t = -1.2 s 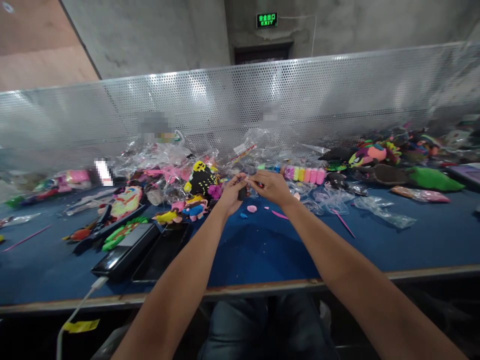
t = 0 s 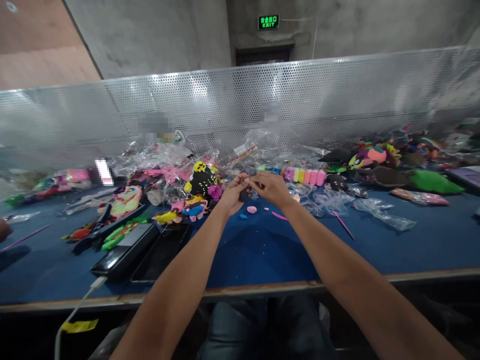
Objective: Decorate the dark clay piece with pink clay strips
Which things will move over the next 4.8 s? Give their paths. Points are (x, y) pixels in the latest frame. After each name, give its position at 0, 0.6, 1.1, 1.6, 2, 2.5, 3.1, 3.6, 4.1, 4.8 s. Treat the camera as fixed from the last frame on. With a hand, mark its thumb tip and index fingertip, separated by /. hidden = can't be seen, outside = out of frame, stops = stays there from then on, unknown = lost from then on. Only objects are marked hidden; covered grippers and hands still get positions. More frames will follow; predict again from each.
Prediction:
left hand: (252, 180)/(247, 176) (252, 180)/(246, 177) (252, 178)/(250, 176) (252, 178)/(249, 179) (251, 179)/(248, 181) (253, 177)/(248, 179) (253, 182)/(246, 177) (249, 175)/(250, 185) (245, 172)/(248, 163) (246, 172)/(249, 164)
right hand: (251, 181)/(248, 182) (251, 181)/(248, 182) (251, 179)/(249, 180) (252, 180)/(248, 180) (251, 180)/(247, 181) (251, 180)/(248, 179) (256, 175)/(257, 180) (249, 178)/(245, 177) (221, 204)/(215, 179) (221, 207)/(214, 183)

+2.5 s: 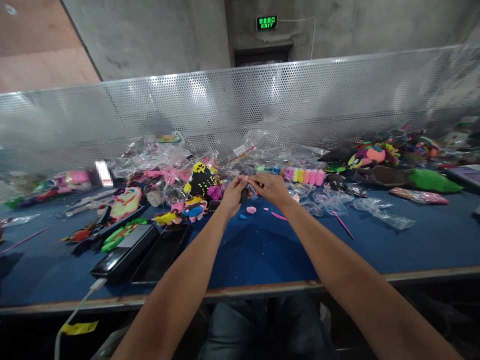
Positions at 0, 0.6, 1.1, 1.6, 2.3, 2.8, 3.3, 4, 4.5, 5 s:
left hand: (251, 178)/(246, 180) (251, 182)/(244, 177) (248, 175)/(249, 185) (243, 172)/(247, 164) (244, 172)/(248, 165) (242, 178)/(238, 167) unknown
right hand: (249, 180)/(246, 179) (254, 176)/(256, 180) (248, 178)/(244, 177) (220, 205)/(213, 180) (219, 207)/(212, 184) (217, 213)/(208, 190) (224, 210)/(216, 186) (228, 199)/(222, 177) (232, 194)/(226, 175) (252, 177)/(250, 165)

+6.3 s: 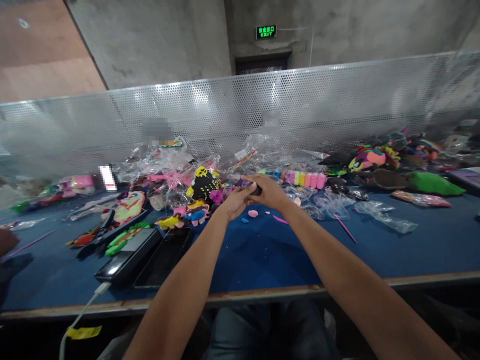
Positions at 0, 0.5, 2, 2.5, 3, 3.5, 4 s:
dark clay lump: (256, 190) (253, 187) (248, 186) (249, 186) (250, 189) (251, 190) (244, 190)
left hand: (257, 185)/(258, 187) (252, 179)/(257, 184) (253, 183)/(247, 185) (255, 183)/(256, 186) (256, 191)/(257, 188) (255, 191)/(256, 191) (252, 180)/(253, 190)
right hand: (247, 194)/(240, 179) (245, 192)/(242, 180) (250, 188)/(245, 181) (253, 178)/(251, 179) (249, 179)/(254, 186) (247, 184)/(254, 186) (281, 158)/(283, 166)

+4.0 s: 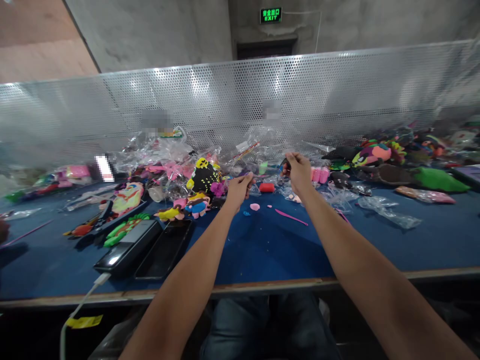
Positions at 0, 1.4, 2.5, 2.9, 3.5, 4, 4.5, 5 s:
small dark clay piece: hidden hidden hidden hidden hidden hidden (288, 160) (278, 167)
left hand: (255, 172)/(255, 183) (259, 177)/(259, 179) (257, 174)/(256, 173) (257, 176)/(258, 173) (256, 176)/(258, 174) (259, 180)/(261, 176) (255, 178)/(256, 175) (243, 172)/(243, 179)
right hand: (286, 150)/(287, 159) (254, 183)/(254, 172) (256, 172)/(255, 172) (256, 170)/(256, 170) (256, 175)/(254, 170) (256, 170)/(260, 179) (285, 149)/(284, 154) (276, 157)/(274, 160)

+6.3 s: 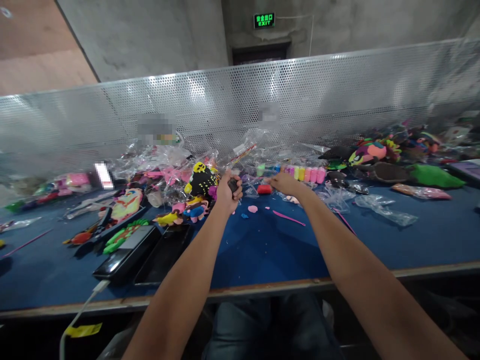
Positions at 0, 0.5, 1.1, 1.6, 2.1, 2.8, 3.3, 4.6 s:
dark clay lump: (233, 185) (241, 187) hidden hidden hidden (242, 190) (242, 190) hidden
small dark clay piece: (271, 183) (261, 203) hidden hidden hidden (262, 205) (269, 192) hidden
left hand: (230, 166)/(237, 179) (245, 170)/(246, 172) (252, 173)/(258, 167) (235, 172)/(237, 161) unknown
right hand: (266, 182)/(272, 192) (266, 184)/(268, 184) (215, 205)/(210, 176) (218, 206)/(217, 169) (229, 175)/(227, 165) (269, 208)/(268, 208) (273, 196)/(266, 196) (239, 198)/(233, 173)

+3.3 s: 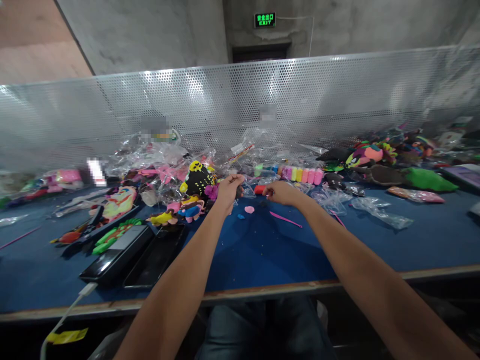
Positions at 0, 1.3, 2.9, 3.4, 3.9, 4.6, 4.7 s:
left hand: (247, 177)/(242, 179) (255, 173)/(260, 169) (238, 168)/(241, 162) (245, 172)/(259, 169) (242, 170)/(252, 162) (240, 168)/(256, 164) unknown
right hand: (270, 197)/(263, 196) (235, 198)/(230, 173) (219, 217)/(214, 179) (224, 203)/(220, 177) (225, 210)/(221, 177) (228, 197)/(228, 176) (222, 205)/(221, 181)

